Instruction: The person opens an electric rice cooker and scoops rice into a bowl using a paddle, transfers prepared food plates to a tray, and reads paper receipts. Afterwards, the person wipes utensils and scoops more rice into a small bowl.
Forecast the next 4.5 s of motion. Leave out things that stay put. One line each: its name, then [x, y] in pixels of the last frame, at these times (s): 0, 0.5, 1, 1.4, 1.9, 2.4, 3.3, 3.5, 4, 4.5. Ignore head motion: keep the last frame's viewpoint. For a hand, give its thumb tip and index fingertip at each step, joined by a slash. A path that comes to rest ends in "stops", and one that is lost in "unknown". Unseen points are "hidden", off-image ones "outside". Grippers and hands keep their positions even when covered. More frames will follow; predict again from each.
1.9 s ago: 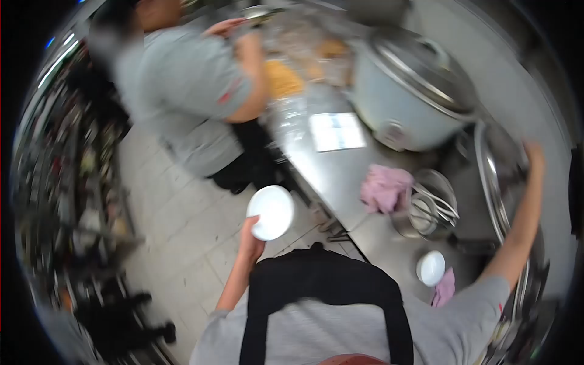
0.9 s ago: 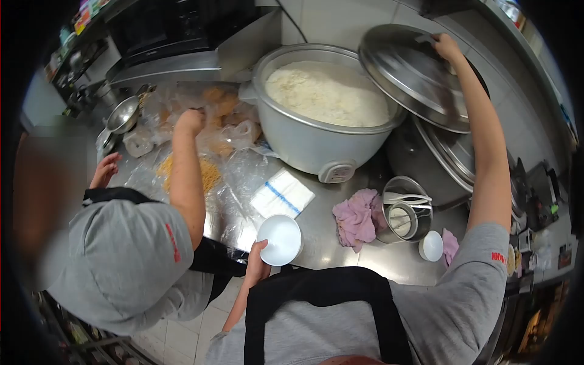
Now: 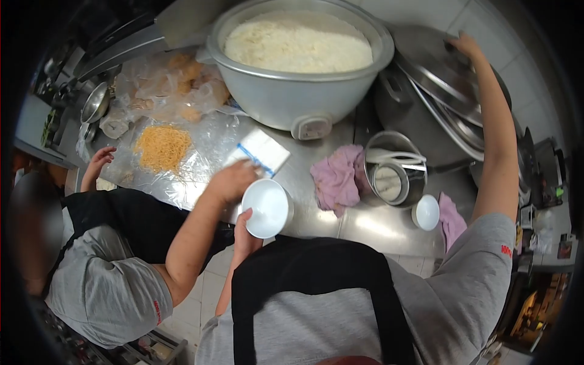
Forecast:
white bowl: [267, 208] [264, 208] [259, 205] [263, 200] [267, 200] [252, 219] [255, 208] [276, 203] [284, 208] [284, 204]
white rice paddle: [392, 157] [386, 155] [400, 144] [377, 153] hidden hidden [401, 151] [404, 149] [406, 147] [429, 137]
left hand: [248, 210]/[259, 197] [245, 208]/[260, 198] [238, 205]/[253, 194] [244, 199]/[259, 190] [243, 203]/[259, 194] [232, 228]/[246, 212] [235, 207]/[251, 198] [256, 200]/[262, 191] [266, 201]/[269, 191] [265, 198]/[269, 190]
right hand: [449, 36]/[458, 33] [411, 160]/[408, 160] [434, 148]/[430, 149] [390, 160]/[389, 157] [387, 154]/[385, 147] [378, 161]/[376, 155] [420, 177]/[421, 178] [412, 175]/[409, 171] [401, 168]/[404, 178] [426, 170]/[428, 164]

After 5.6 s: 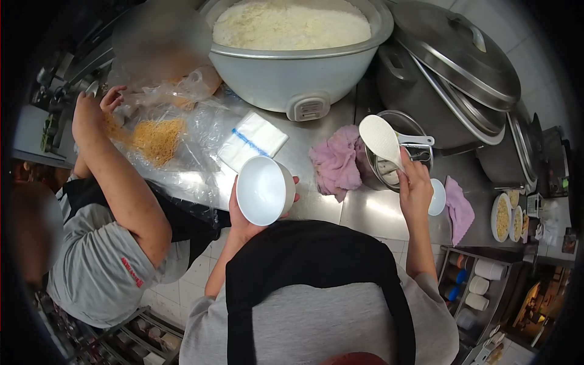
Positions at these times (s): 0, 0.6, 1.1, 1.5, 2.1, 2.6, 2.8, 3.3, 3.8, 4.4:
white bowl: [265, 191] [230, 147] [243, 110] [248, 115] [241, 111] [236, 107] [240, 106] [233, 110] [234, 107] [235, 104]
white rice paddle: [383, 143] [415, 47] outside outside [293, 6] [321, 33] [299, 30] outside [345, 8] [312, 1]
left hand: [230, 173]/[274, 163] [180, 162]/[225, 124] [202, 122]/[241, 98] [207, 127]/[246, 104] unknown
right hand: [400, 173]/[403, 149] [436, 70]/[433, 58] outside outside [302, 7]/[302, 7] [332, 24]/[326, 21] [313, 23]/[306, 21] outside [348, 7]/[342, 7] outside

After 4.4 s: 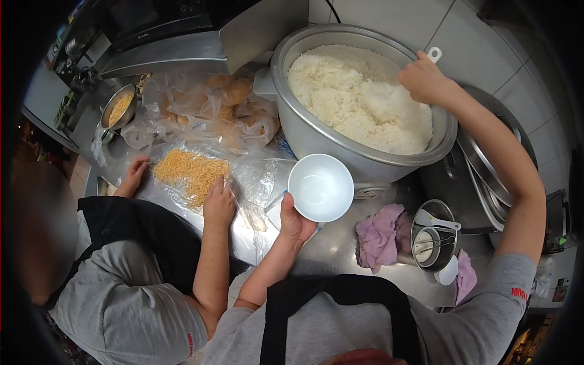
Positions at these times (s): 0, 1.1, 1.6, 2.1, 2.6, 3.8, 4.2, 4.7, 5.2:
white bowl: [320, 188] [320, 189] [330, 194] [298, 199] [314, 184] [329, 189] [293, 225] [309, 182] [310, 182]
white rice paddle: [401, 87] [406, 134] [370, 113] [428, 128] [393, 93] [378, 93] [364, 85] [372, 42] [354, 58]
left hand: [284, 193]/[309, 170] [284, 191]/[312, 172] [297, 194]/[318, 175] [258, 201]/[289, 174] [277, 185]/[302, 166] [299, 185]/[320, 172] [251, 237]/[276, 205] [268, 190]/[296, 166] [269, 188]/[301, 163]
right hand: [420, 88]/[418, 88] [413, 122]/[416, 114] [375, 113]/[378, 106] [432, 119]/[435, 112] [398, 95]/[403, 90] [387, 97]/[390, 95] [369, 80]/[359, 72] [385, 41]/[368, 31] [362, 59]/[350, 54]

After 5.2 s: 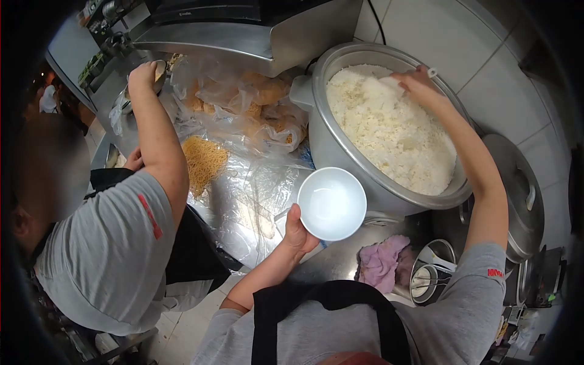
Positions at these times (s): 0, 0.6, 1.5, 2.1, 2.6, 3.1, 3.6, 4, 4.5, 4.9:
white bowl: [331, 204] [306, 191] [338, 149] [342, 137] [350, 122] [371, 103] [384, 99] [427, 106] [389, 76] [382, 82]
white rice paddle: [394, 84] [400, 141] [438, 128] [411, 126] [436, 155] [432, 150] [436, 150] [446, 96] [406, 142] [421, 146]
left hand: [290, 204]/[324, 182] [237, 203]/[290, 157] [272, 150]/[321, 118] [283, 133]/[327, 110] [299, 109]/[336, 95] [340, 78]/[361, 82] [397, 83]/[378, 79] [421, 77]/[413, 91] [368, 40]/[374, 57] [369, 48]/[375, 60]
right hand: [402, 87]/[392, 79] [422, 146]/[422, 127] [445, 146]/[444, 130] [433, 138]/[418, 120] [457, 162]/[446, 138] [444, 162]/[431, 145] [458, 165]/[444, 155] [465, 98]/[455, 84] [419, 150]/[406, 133] [440, 159]/[431, 147]

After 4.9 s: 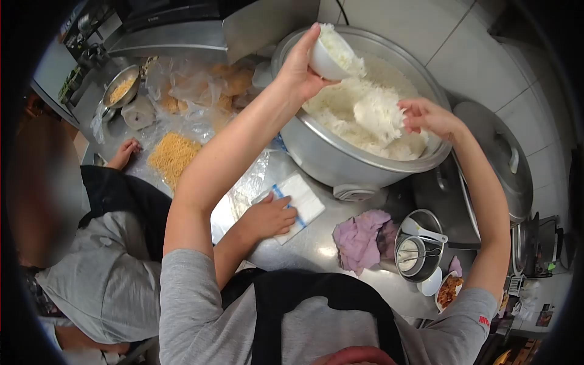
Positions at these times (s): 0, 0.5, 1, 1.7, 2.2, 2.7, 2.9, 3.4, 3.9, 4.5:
white bowl: [334, 55] [367, 66] [360, 62] [348, 66] [339, 51] [346, 33] [338, 38] [319, 51] [347, 66] [361, 74]
white rice paddle: [385, 113] [394, 79] [396, 39] [354, 42] [383, 61] [379, 71] [366, 49] [367, 139] [395, 55] [379, 64]
left hand: [315, 23]/[328, 36] [338, 33]/[366, 52] [335, 29]/[355, 44] [318, 23]/[347, 42] [307, 26]/[335, 34] [323, 18]/[327, 15] [328, 21]/[323, 18] [294, 24]/[314, 36] [323, 34]/[344, 50] [342, 42]/[360, 53]
right hand: [405, 124]/[396, 113] [414, 89]/[398, 61] [416, 80]/[405, 45] [400, 81]/[370, 52] [383, 90]/[384, 64] [376, 75]/[371, 64] [375, 77]/[375, 49] [391, 136]/[376, 124] [417, 87]/[405, 72] [416, 99]/[399, 71]

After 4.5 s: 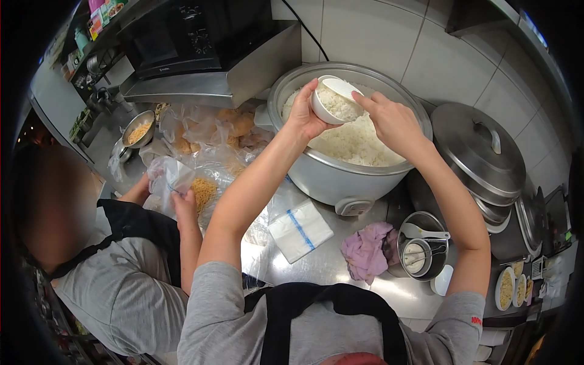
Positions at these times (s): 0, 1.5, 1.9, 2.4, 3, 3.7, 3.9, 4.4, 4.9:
white bowl: [336, 101] [395, 137] [443, 237] [451, 289] [422, 304] [416, 294] stops
white rice paddle: [345, 90] [470, 143] [460, 282] [474, 297] [445, 303] [459, 273] [471, 279] [432, 129] [320, 114]
white bowl: [442, 280] [442, 280] [442, 280] [442, 280] [442, 280] [442, 277] [448, 277] [338, 191] [262, 122]
left hand: [316, 79]/[334, 85] [369, 113]/[395, 114] [427, 230]/[441, 217] [444, 287]/[451, 275] [421, 290]/[428, 292] [404, 284]/[402, 279] [407, 299]/[410, 286] [296, 184]/[332, 170] [219, 121]/[252, 108]
right hand: [379, 110]/[361, 92] [456, 182]/[462, 154] [444, 299]/[456, 279] [452, 322]/[469, 307] [452, 323]/[452, 312] [448, 289]/[452, 284] [450, 289]/[454, 283] [435, 157]/[432, 144] [339, 113]/[326, 111]

